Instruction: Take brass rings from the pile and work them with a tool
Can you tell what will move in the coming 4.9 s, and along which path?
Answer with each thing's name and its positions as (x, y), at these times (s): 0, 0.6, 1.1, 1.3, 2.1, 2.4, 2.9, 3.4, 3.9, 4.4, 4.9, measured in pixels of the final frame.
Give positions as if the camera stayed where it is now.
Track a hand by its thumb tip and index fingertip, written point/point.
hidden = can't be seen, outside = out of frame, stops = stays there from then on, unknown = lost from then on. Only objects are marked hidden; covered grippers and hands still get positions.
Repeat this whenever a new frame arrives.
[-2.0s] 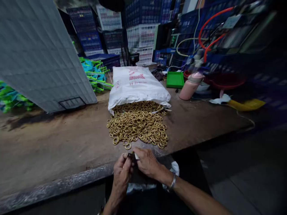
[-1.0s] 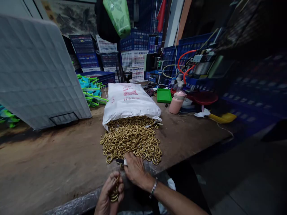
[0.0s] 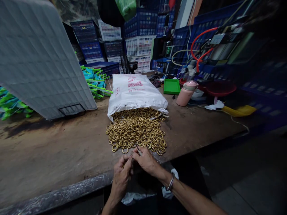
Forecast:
small knife with white-wrapped handle: (139, 150) (135, 156) (132, 158) (132, 159) (126, 146) (127, 145) (127, 146) (133, 151) (133, 152) (132, 152) (128, 163)
handful of brass rings: hidden hidden hidden hidden (118, 172) (117, 172) (117, 169) (115, 163) (117, 166) (116, 169) (115, 170)
left hand: (132, 158)/(133, 162) (130, 156)/(130, 159) (128, 156)/(128, 158) (128, 157)/(128, 160) (120, 161)/(122, 161) (117, 159)/(119, 160) (119, 155)/(120, 157) (123, 154)/(124, 156) (123, 158)/(125, 160) (123, 162)/(125, 164) (122, 162)/(123, 165)
right hand: (133, 153)/(135, 156) (137, 158)/(133, 158) (138, 160)/(132, 157) (138, 160)/(132, 155) (131, 149)/(129, 143) (131, 148)/(128, 143) (130, 148)/(128, 148) (126, 153)/(129, 159) (126, 155)/(128, 158) (127, 153)/(126, 159) (134, 166)/(128, 162)

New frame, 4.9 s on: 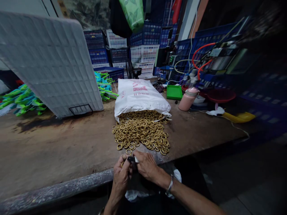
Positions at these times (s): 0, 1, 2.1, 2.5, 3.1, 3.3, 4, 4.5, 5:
small knife with white-wrapped handle: (134, 159) (128, 152) (136, 153) (138, 155) (139, 154) (139, 153) (139, 153) (144, 174) (143, 179)
handful of brass rings: (123, 164) (115, 171) (121, 166) (129, 162) (130, 160) (130, 159) (136, 170) (137, 178) (132, 185)
brass ring: (129, 152) hidden (129, 158) (131, 159) (131, 158) (131, 158) (138, 168) (139, 171) (141, 173)
left hand: (130, 157)/(130, 160) (115, 159)/(119, 157) (129, 158)/(129, 159) (131, 158)/(132, 162) (131, 159)/(131, 163) (130, 159)/(130, 162) (136, 170)/(137, 175) (140, 176)/(141, 180) (140, 177)/(141, 181)
right hand: (140, 162)/(134, 159) (132, 155)/(129, 150) (131, 154)/(132, 160) (133, 155)/(135, 159) (134, 152)/(133, 158) (136, 154)/(134, 158) (143, 157)/(138, 154) (150, 177)/(144, 174) (149, 181)/(144, 177)

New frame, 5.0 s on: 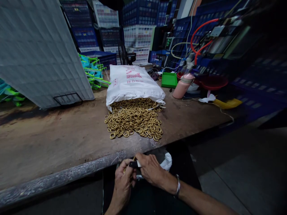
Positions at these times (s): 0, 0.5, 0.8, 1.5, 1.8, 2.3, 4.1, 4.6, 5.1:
small knife with white-wrapped handle: (136, 164) (136, 165) (136, 166) (142, 161) (141, 161) (144, 157) (136, 133) (142, 138) (149, 141)
handful of brass rings: (125, 171) (126, 171) (125, 172) (126, 176) (133, 172) (135, 174) hidden hidden hidden
brass ring: (134, 159) (134, 159) (134, 160) (135, 168) (136, 168) (137, 168) hidden hidden hidden
left hand: (132, 163)/(134, 167) (133, 163)/(135, 166) (134, 164)/(135, 169) (135, 169)/(135, 174) (136, 169)/(137, 174) (137, 169)/(138, 173) unknown
right hand: (142, 165)/(137, 162) (143, 166)/(137, 163) (143, 164)/(138, 162) (135, 161)/(136, 167) (134, 163)/(135, 170) (137, 160)/(137, 169) (144, 135)/(139, 132) (139, 138)/(138, 140) (143, 142)/(144, 147)

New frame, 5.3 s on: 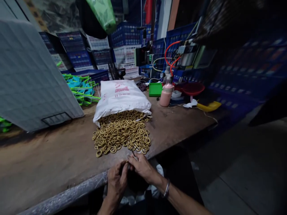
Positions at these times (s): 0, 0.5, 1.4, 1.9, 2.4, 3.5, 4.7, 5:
small knife with white-wrapped handle: (135, 156) (133, 159) (128, 165) (128, 153) (130, 147) (129, 155) (129, 148) (128, 147)
handful of brass rings: (127, 161) (126, 163) (123, 162) (123, 170) (117, 172) hidden (114, 182) (111, 180)
left hand: (127, 164)/(128, 162) (127, 164)/(128, 168) (123, 166)/(124, 168) (123, 167)/(126, 172) (118, 159)/(119, 161) (123, 160)/(124, 167) (117, 165)/(121, 168) (114, 164)/(117, 163)
right hand: (129, 156)/(131, 165) (128, 158)/(129, 166) (133, 168)/(128, 165) (135, 155)/(129, 149) (130, 148)/(127, 147) (124, 154)/(125, 160) (133, 151)/(130, 144) (133, 149)/(130, 143)

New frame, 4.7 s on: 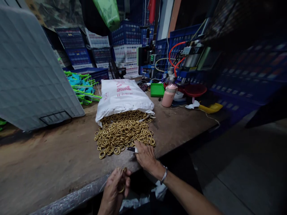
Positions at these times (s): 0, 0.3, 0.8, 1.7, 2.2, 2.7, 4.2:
small knife with white-wrapped handle: (134, 150) (132, 149) (133, 158) (130, 164) (129, 158) (136, 149) (131, 158)
handful of brass rings: (121, 187) (118, 184) hidden hidden (123, 171) (117, 181) (121, 165)
brass ring: hidden hidden (125, 162) (124, 163) (124, 169) hidden hidden
left hand: (124, 168)/(127, 172) (120, 167)/(123, 166) (124, 162)/(124, 164) (123, 163)/(124, 169) (122, 168)/(123, 175) (119, 166)/(121, 164) (121, 163)/(122, 168)
right hand: (138, 152)/(134, 146) (137, 150)/(134, 144) (128, 159)/(129, 161) (131, 167)/(128, 166) (136, 163)/(132, 158) (140, 151)/(139, 145) (129, 160)/(128, 164)

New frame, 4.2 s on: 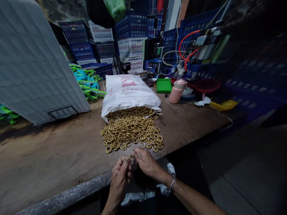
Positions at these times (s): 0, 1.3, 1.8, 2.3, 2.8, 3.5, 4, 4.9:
small knife with white-wrapped handle: (138, 153) (141, 144) (134, 156) (137, 153) (136, 151) (132, 160) (124, 150) (134, 143)
handful of brass rings: (128, 161) (125, 175) (127, 160) (129, 160) (128, 160) (126, 162) (121, 178) (119, 164)
left hand: (128, 158)/(129, 164) (126, 162)/(128, 161) (128, 157)/(129, 163) (130, 158)/(131, 163) (129, 159)/(129, 166) (128, 160)/(128, 167) (122, 163)/(126, 167) (121, 149)/(122, 147)
right hand: (135, 155)/(134, 160) (145, 146)/(143, 142) (132, 158)/(131, 157) (131, 155)/(133, 158) (131, 154)/(132, 158) (139, 163)/(132, 161) (129, 152)/(125, 147) (127, 141)/(128, 146)

